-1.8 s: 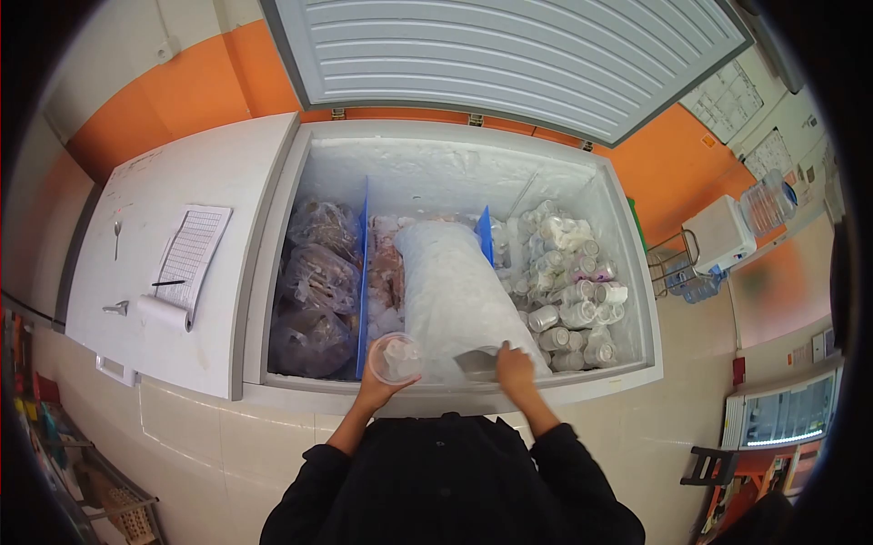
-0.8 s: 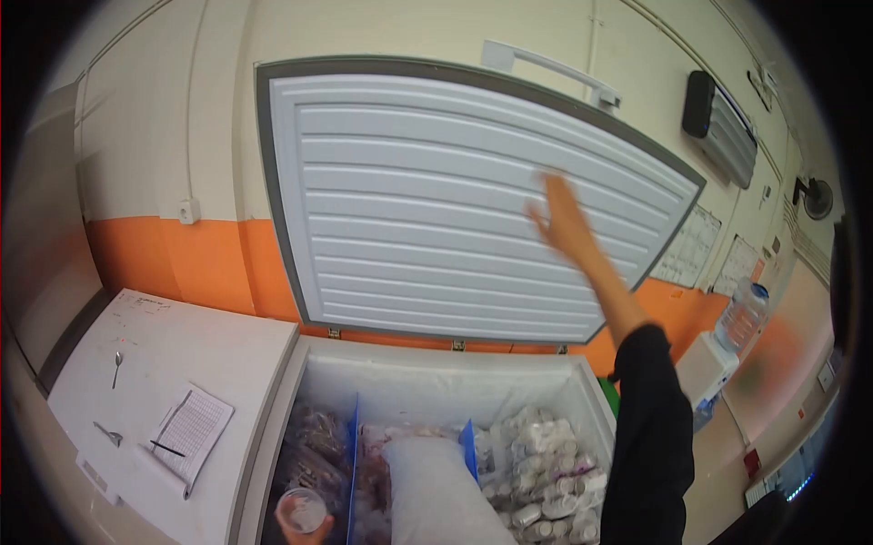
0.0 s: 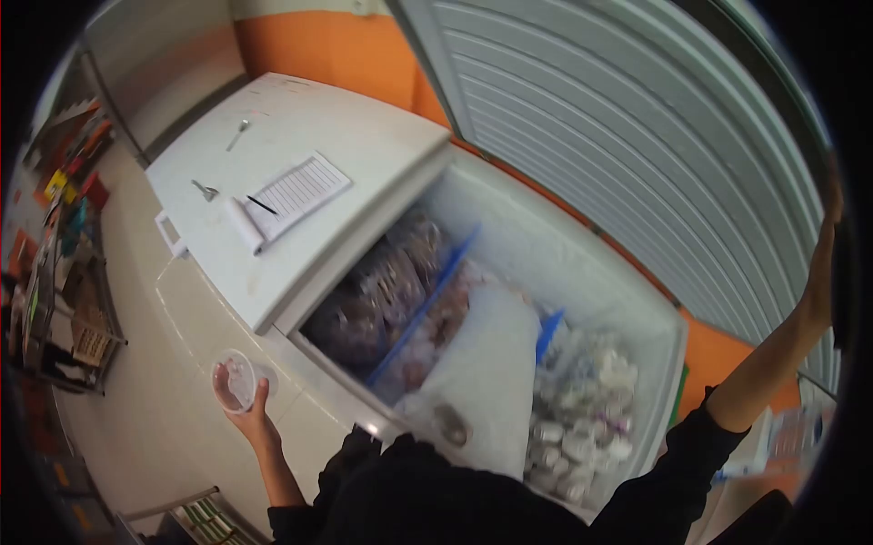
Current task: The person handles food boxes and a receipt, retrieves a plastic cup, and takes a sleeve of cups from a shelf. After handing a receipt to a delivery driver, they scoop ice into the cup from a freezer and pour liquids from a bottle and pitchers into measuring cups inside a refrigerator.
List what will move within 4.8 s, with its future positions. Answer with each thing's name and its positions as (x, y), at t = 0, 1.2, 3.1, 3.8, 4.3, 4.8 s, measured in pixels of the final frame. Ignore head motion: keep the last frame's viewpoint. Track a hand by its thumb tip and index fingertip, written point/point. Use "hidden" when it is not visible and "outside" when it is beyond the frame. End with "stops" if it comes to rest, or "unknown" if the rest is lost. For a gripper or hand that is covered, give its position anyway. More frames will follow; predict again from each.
clear plastic cup of ice: (236, 381) outside hidden hidden hidden hidden
white chest freezer lid: (648, 157) (584, 484) hidden hidden hidden hidden
left hand: (264, 381)/(221, 365) (457, 541)/(443, 510) unknown

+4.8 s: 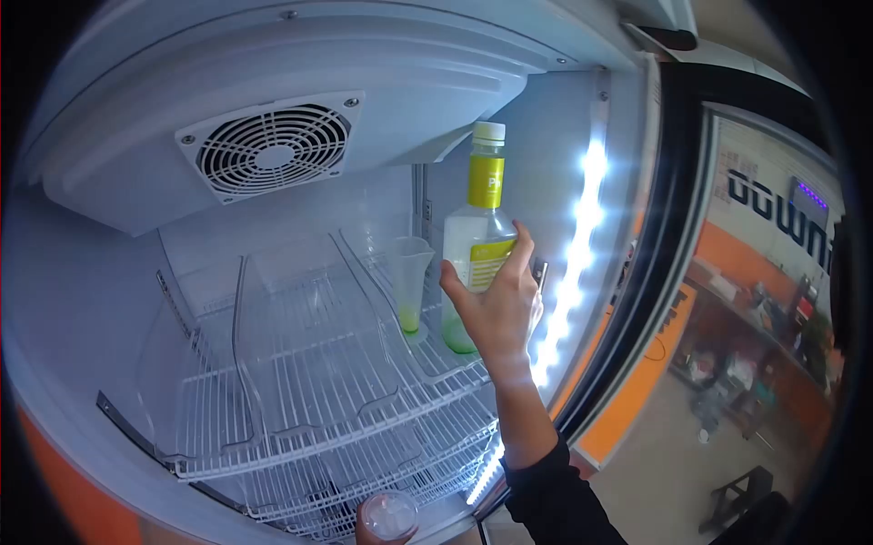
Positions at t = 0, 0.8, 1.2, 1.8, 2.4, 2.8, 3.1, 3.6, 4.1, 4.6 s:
clear plastic cup of ice: (389, 518) (378, 509) (375, 504) (365, 467) (370, 454) stops
syrup bottle with yellow-green label: (477, 259) (548, 347) (598, 418) (503, 516) (487, 513) (450, 523) (478, 486) (506, 491) outside outside
white bottle cap: (488, 134) hidden hidden (553, 489) (568, 493) (499, 484) (558, 450) (630, 525) outside outside
left hand: (409, 521)/(385, 496) (403, 524)/(371, 496) (398, 521)/(369, 494) (391, 480)/(364, 459) (394, 489)/(370, 474) (387, 498)/(358, 475) (378, 522)/(345, 492) outside/(344, 536) outside/(398, 535) outside
right hand: (457, 270)/(525, 231) (539, 388)/(663, 285) (570, 464)/(679, 391) (485, 537)/(535, 496) (476, 544)/(504, 491) outside/(468, 498) (469, 518)/(499, 464) outside/(506, 466) outside/(450, 526) outside

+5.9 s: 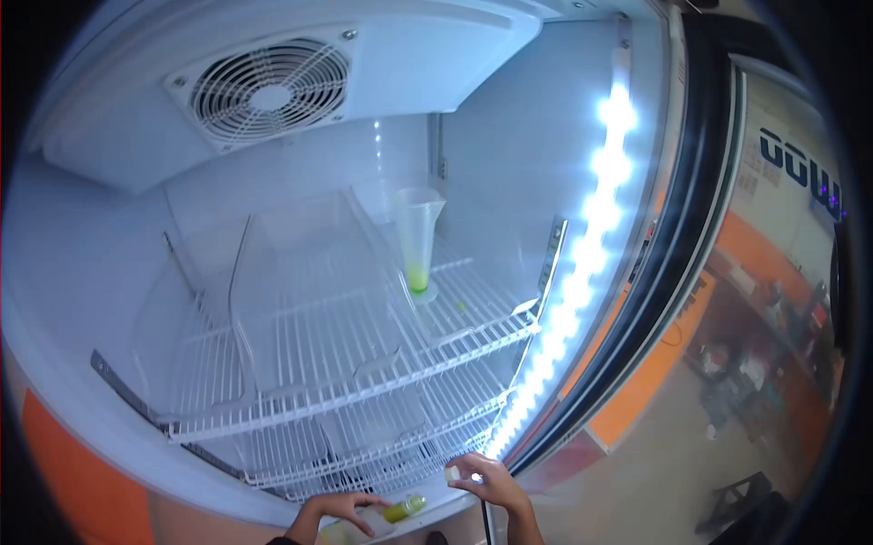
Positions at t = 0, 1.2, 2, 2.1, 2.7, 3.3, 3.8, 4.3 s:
syrup bottle with yellow-green label: (368, 522) outside (393, 517) (402, 515) hidden hidden hidden (384, 502)
dark measuring cup with handle: hidden hidden hidden hidden hidden hidden (325, 520) (343, 539)
left hand: (372, 533)/(392, 508) outside/(310, 532) (407, 538)/(386, 504) (396, 529)/(370, 502) (325, 498)/(319, 491) (316, 501)/(319, 499) (320, 540)/(323, 542) outside
right hand: (452, 482)/(453, 467) (449, 438)/(458, 420) (406, 537)/(409, 512) (413, 529)/(417, 507) (392, 503)/(393, 489) (407, 503)/(410, 486) (454, 465)/(455, 464) (457, 482)/(454, 484)

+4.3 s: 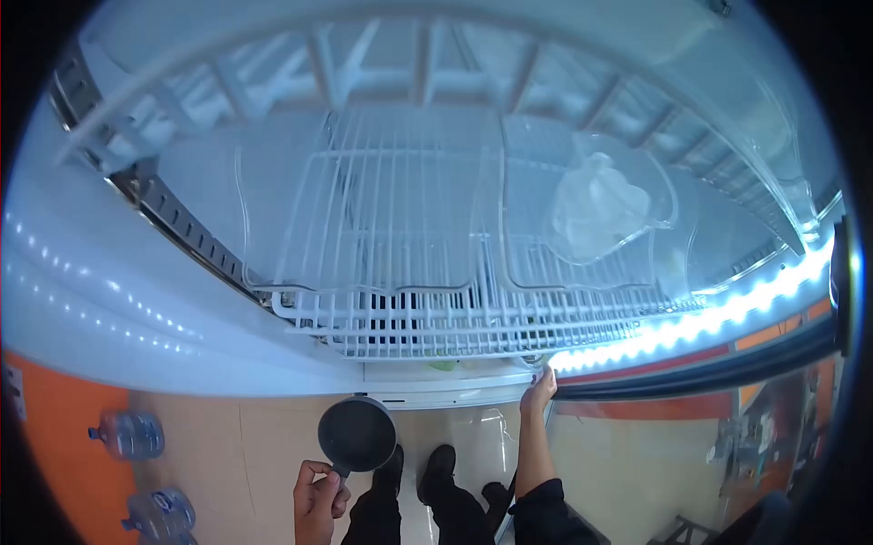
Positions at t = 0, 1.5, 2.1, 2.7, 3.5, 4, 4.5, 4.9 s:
dark measuring cup with handle: (356, 435) (447, 517) (457, 503) (456, 503) (477, 481) (478, 411) (470, 391) (470, 388)
clear pitcher of amber tea: (532, 362) outside hidden hidden outside (577, 427) (539, 361) (540, 353)
left hand: (335, 475)/(333, 480) outside outside/(392, 539) outside/(397, 537) (419, 530)/(423, 516) (441, 457)/(441, 448) (444, 435)/(442, 426) (446, 432)/(446, 422)
right hand: (550, 366)/(544, 368) outside outside outside (691, 543)/outside (601, 453)/(592, 457) (554, 369)/(547, 370) (551, 358)/(545, 358)

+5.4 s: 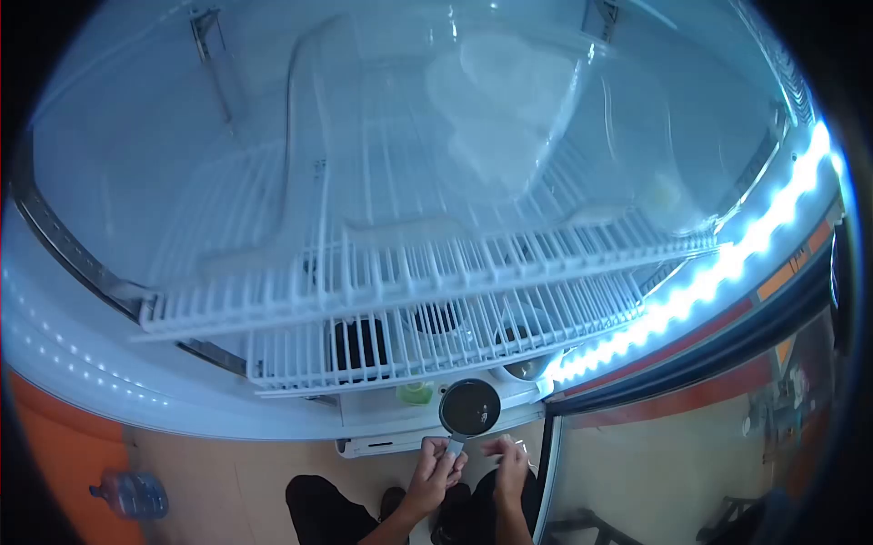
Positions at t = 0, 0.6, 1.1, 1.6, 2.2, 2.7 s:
syrup bottle with yellow-green label: (415, 391) (415, 391) (416, 383) (418, 422) (430, 428) (436, 425)
dark measuring cup with handle: (469, 407) (475, 404) (493, 419) (504, 416) (495, 417) (496, 416)
left hand: (453, 455)/(451, 448) (459, 441)/(462, 437) (425, 396)/(404, 378) (449, 431)/(440, 405) (458, 440)/(451, 412) (462, 442)/(455, 410)
right hand: (509, 436)/(496, 444) (470, 433)/(463, 432) (502, 445)/(489, 450) (518, 443)/(502, 450) (508, 446)/(496, 452) (509, 445)/(497, 453)

